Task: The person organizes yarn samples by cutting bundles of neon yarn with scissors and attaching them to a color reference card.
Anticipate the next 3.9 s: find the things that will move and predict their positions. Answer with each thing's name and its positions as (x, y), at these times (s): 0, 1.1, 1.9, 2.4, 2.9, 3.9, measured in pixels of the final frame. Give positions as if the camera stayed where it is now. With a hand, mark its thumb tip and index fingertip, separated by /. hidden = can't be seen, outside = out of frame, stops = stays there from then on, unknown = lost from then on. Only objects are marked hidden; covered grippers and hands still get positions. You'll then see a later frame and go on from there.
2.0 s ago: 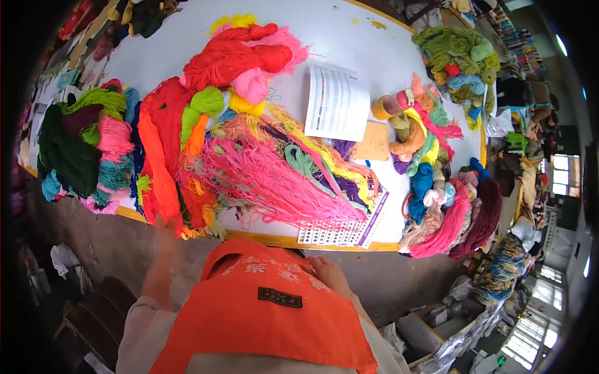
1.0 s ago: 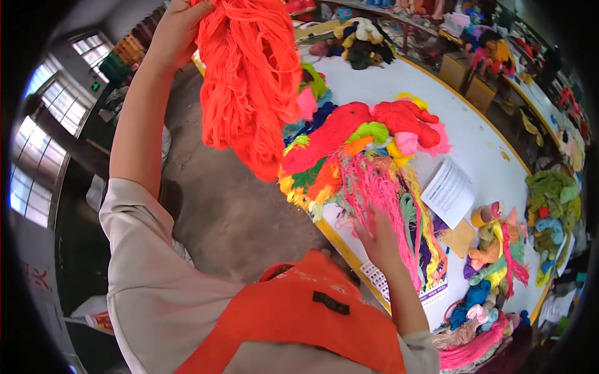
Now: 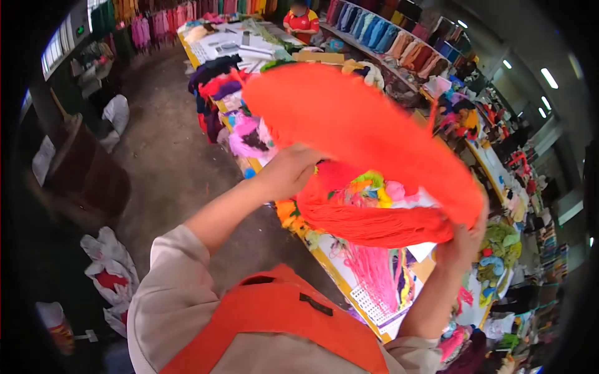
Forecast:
neon orange-red yarn skein: (360, 126) (308, 200) (392, 276) (402, 286) (376, 272) (325, 259)
red-handled scissors: hidden hidden (424, 321) (429, 322) (424, 274) (347, 311)
left hand: (301, 153)/(315, 142) (247, 130)/(264, 128) (389, 256)/(392, 264) (401, 270)/(400, 276) (393, 278)/(392, 271) (326, 225)/(358, 238)
right hand: (455, 214)/(468, 191) (377, 220)/(391, 205) (414, 328)/(419, 326) (432, 327)/(428, 329) (430, 300)/(425, 300) (345, 324)/(335, 309)

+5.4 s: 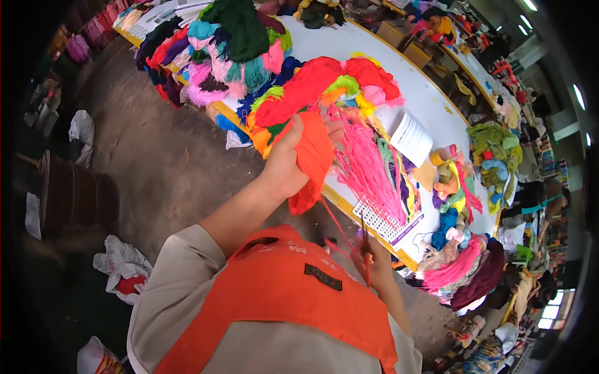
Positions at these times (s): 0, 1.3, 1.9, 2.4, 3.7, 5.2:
neon orange-red yarn skein: (314, 157) (297, 137) (304, 151) (301, 139) (298, 140) (301, 155)
red-handled scissors: (365, 245) (344, 201) (344, 194) (376, 243) (350, 211) (390, 232)
left hand: (295, 117)/(331, 121) (267, 93)/(328, 92) (273, 103)/(331, 111) (273, 105)/(318, 106) (263, 92)/(335, 92) (350, 182)/(372, 130)
right hand: (352, 255)/(360, 240) (336, 218)/(330, 204) (328, 210)/(328, 192) (361, 249)/(365, 236) (342, 228)/(336, 206) (363, 237)/(385, 208)

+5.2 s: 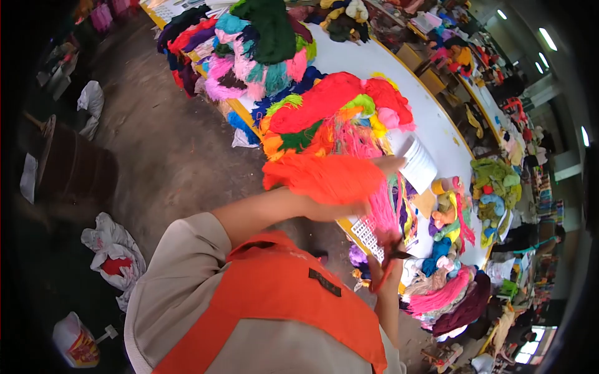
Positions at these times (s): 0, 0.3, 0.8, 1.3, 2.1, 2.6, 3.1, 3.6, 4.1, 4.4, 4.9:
neon orange-red yarn skein: (328, 178) (346, 185) (348, 160) (351, 176) (336, 197) (325, 193) (322, 187) (351, 206) (369, 229) (378, 205) (397, 194)
red-handled scissors: (391, 257) (408, 224) (391, 218) (388, 212) (351, 229) (346, 229) (348, 224) (395, 224) (419, 279) (407, 275) (423, 256)
left hand: (372, 211)/(397, 164) (362, 221)/(403, 164) (343, 98)/(366, 100) (372, 159)/(377, 172) (337, 161)/(343, 190) (335, 178)/(333, 201) (336, 176)/(332, 200) (383, 221)/(398, 181) (326, 178)/(335, 132) (372, 143)/(378, 158) (398, 186)/(396, 183)
right hand: (365, 259)/(390, 234) (370, 227)/(414, 196) (393, 220)/(377, 209) (384, 218)/(352, 204) (350, 237)/(327, 237) (345, 236)/(322, 239) (351, 233)/(326, 233) (353, 243)/(392, 192) (397, 289)/(414, 264) (405, 272)/(404, 274) (421, 260)/(429, 257)

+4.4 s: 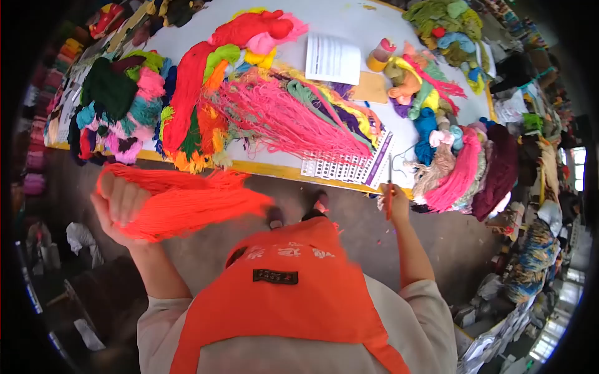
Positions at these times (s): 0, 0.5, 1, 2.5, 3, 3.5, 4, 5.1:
neon orange-red yarn skein: (178, 201) (210, 158) (240, 134) (211, 138) (214, 137) (215, 141) (210, 131) (224, 128)
red-handled scissors: (389, 187) (407, 147) (402, 142) stops
left hand: (91, 192)/(105, 193) (156, 178)/(167, 167) (248, 117)/(270, 104) (234, 130)/(259, 137) (237, 128)/(262, 134) (239, 132)/(266, 138) (226, 119)/(257, 116) (252, 124)/(274, 112)
right hand: (382, 187)/(385, 187) (408, 152)/(415, 143) (275, 128)/(270, 119) unknown

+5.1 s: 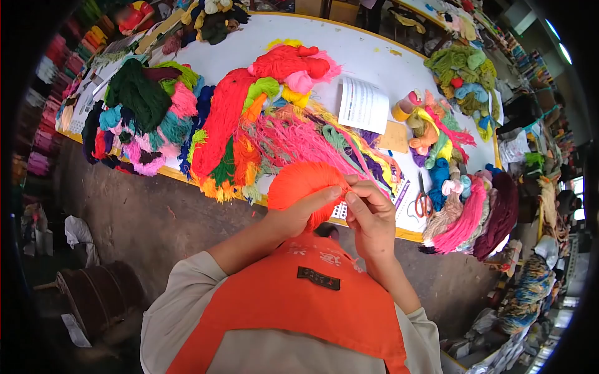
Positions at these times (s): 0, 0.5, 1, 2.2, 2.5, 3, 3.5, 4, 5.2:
neon orange-red yarn skein: (307, 187) (305, 185) (306, 184) (307, 179) (307, 177) (308, 180) (309, 180) (306, 177) (260, 178)
left hand: (336, 190)/(350, 179) (333, 183)/(350, 181) (332, 177)/(350, 174) (330, 170)/(351, 172) (334, 178)/(347, 179) (332, 177)/(349, 174) (332, 178)/(347, 174) (332, 171)/(349, 176) (250, 148)/(263, 156)
right hand: (349, 197)/(347, 193) (356, 186)/(353, 182) (347, 185)/(346, 183) (341, 185)/(340, 173) (345, 185)/(343, 173) (343, 185)/(341, 178) (343, 185)/(344, 171) (341, 184)/(340, 178) (384, 199)/(380, 204)

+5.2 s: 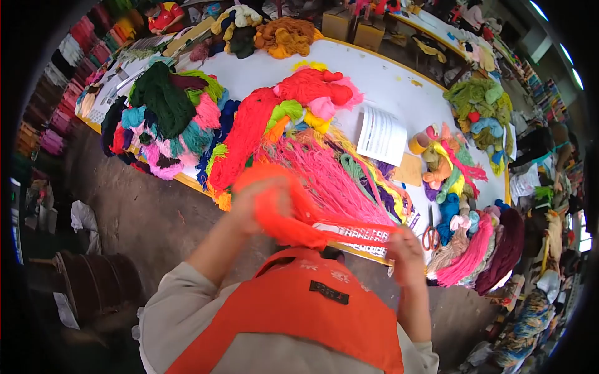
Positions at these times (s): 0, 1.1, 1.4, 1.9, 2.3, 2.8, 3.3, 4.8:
neon orange-red yarn skein: (281, 206) (266, 237) (291, 233) (279, 211) (313, 226) (328, 229) (315, 220) (315, 224)
left hand: (274, 177)/(286, 186) (291, 255)/(301, 240) (302, 254)/(307, 254) (297, 213)/(301, 215) (338, 231)/(337, 236) (342, 233)/(341, 239) (330, 220)/(331, 225) (337, 231)/(335, 228)
right hand: (393, 236)/(390, 240) (294, 252)/(296, 256) (315, 252)/(316, 249) (412, 258)/(412, 256) (349, 233)/(350, 232) (350, 231)/(351, 228) stops

